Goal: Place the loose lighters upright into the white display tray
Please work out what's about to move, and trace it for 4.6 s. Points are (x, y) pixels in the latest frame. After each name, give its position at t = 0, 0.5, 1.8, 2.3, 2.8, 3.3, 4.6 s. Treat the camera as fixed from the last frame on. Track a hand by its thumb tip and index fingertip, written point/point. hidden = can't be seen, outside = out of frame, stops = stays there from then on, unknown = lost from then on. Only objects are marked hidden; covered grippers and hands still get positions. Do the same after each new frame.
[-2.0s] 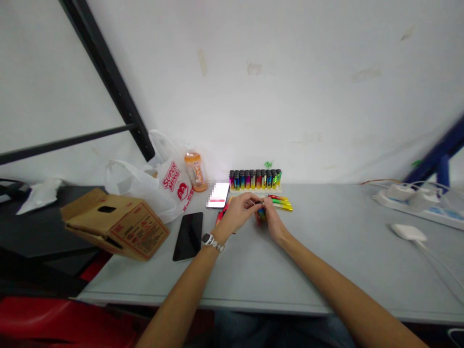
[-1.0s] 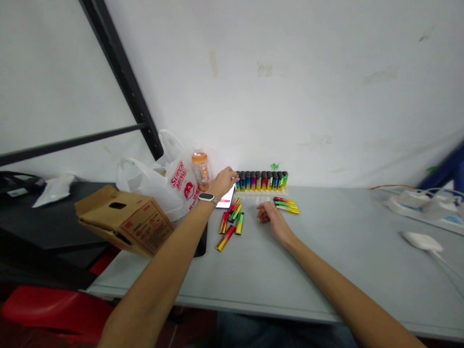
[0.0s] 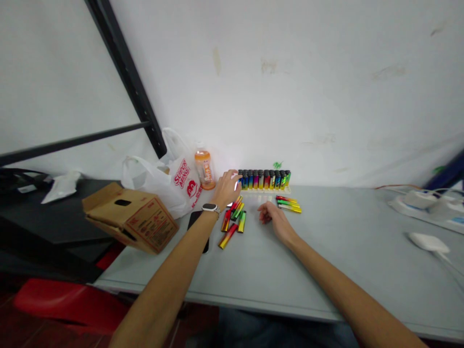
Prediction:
red-yellow lighter: (286, 199) (286, 199) (286, 199) (286, 199) (287, 196) (289, 190) hidden
green-yellow lighter: (238, 211) hidden (263, 206) (272, 208) (285, 211) (300, 214) (300, 214)
green-yellow lighter: (242, 221) hidden (264, 223) hidden hidden hidden hidden
red-yellow lighter: (226, 220) (226, 220) (226, 221) (244, 210) (252, 208) stops
left hand: (239, 183)/(243, 176) (257, 201)/(257, 211) (255, 218)/(252, 207) (271, 214)/(271, 202) (274, 197)/(281, 191) (271, 196)/(276, 192) (272, 196)/(276, 202)
right hand: (268, 201)/(259, 212) (269, 201)/(259, 212) (263, 210)/(264, 213) (270, 209)/(269, 209) (292, 198)/(291, 197) (287, 195)/(287, 194) unknown

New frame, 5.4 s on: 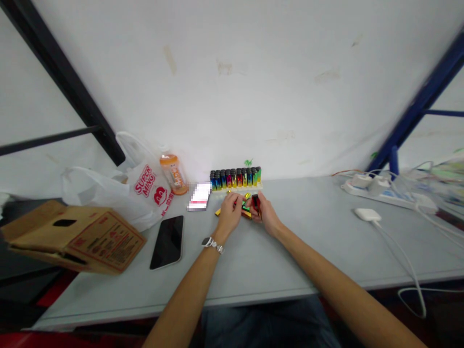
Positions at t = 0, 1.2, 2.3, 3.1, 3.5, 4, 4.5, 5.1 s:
red-yellow lighter: (255, 203) (259, 178) stops
green-yellow lighter: (258, 201) (258, 201) (260, 204) (266, 198) (262, 201) (262, 202) (260, 203) (262, 191)
right hand: (256, 190)/(248, 206) (259, 175)/(259, 172) (257, 204)/(259, 202) (265, 186)/(264, 204) (261, 189)/(260, 206) (260, 187)/(260, 207) (258, 189)/(255, 208) (259, 185)/(258, 184)

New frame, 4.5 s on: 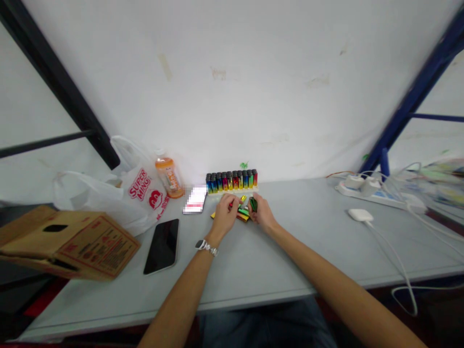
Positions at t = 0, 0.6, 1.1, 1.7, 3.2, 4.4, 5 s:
green-yellow lighter: (254, 205) (257, 193) (254, 181) (255, 180) (255, 180) (255, 180) hidden
green-yellow lighter: (254, 211) (254, 211) (254, 211) (254, 211) (258, 204) (257, 199) (255, 182)
right hand: (253, 191)/(250, 210) (254, 188)/(254, 186) (257, 179)/(255, 177) (254, 190)/(252, 185) (259, 192)/(257, 208) (257, 188)/(254, 195) (256, 181)/(256, 177)

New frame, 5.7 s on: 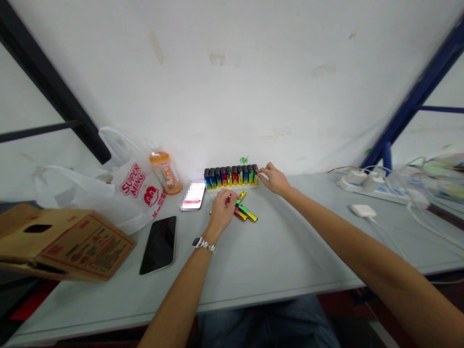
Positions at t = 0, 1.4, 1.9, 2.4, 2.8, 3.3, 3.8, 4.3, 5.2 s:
green-yellow lighter: (248, 213) (258, 199) (259, 199) (258, 200) (257, 197) (253, 183) (250, 177) (252, 177) (256, 177)
right hand: (259, 175)/(257, 172) (258, 188)/(257, 201) (265, 182)/(255, 202) (259, 192)/(256, 204) (257, 183)/(249, 197) (250, 183)/(251, 179) (250, 177)/(248, 176) (254, 174)/(252, 174) (241, 206)/(246, 203)

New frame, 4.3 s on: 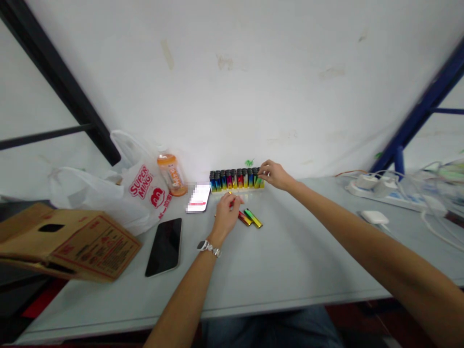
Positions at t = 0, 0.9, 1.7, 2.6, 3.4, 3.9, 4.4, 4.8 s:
green-yellow lighter: (253, 217) (254, 218) (265, 200) (264, 204) (262, 203) (254, 195) (259, 221) (259, 226)
right hand: (260, 177)/(258, 177) (246, 209)/(252, 206) (262, 187)/(262, 204) (269, 187)/(262, 208) (262, 189)/(254, 202) (252, 187)/(250, 187) (252, 201)/(255, 198) (250, 220)/(263, 218)

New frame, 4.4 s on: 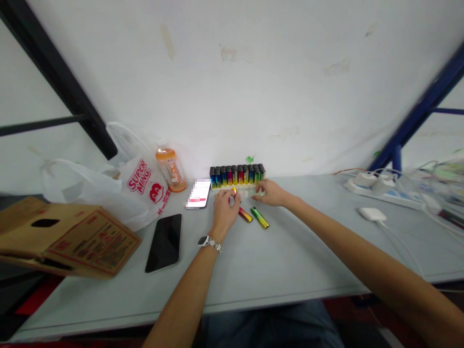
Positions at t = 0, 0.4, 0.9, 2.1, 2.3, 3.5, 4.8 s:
green-yellow lighter: (260, 217) (260, 222) (256, 194) (252, 177) stops
red-yellow lighter: (245, 215) (245, 215) (245, 215) (245, 215) (245, 215) (253, 201) (258, 205)
left hand: (237, 195)/(239, 199) (238, 195)/(239, 198) (238, 195)/(239, 199) (229, 191)/(233, 195) (220, 186)/(230, 191) (214, 184)/(230, 186) (234, 190)/(240, 197)
right hand: (253, 198)/(256, 195) (252, 216)/(264, 214) (252, 188)/(257, 183) (253, 174)/(248, 175) (253, 175)/(248, 176) (251, 191)/(253, 194) (252, 205)/(250, 197)

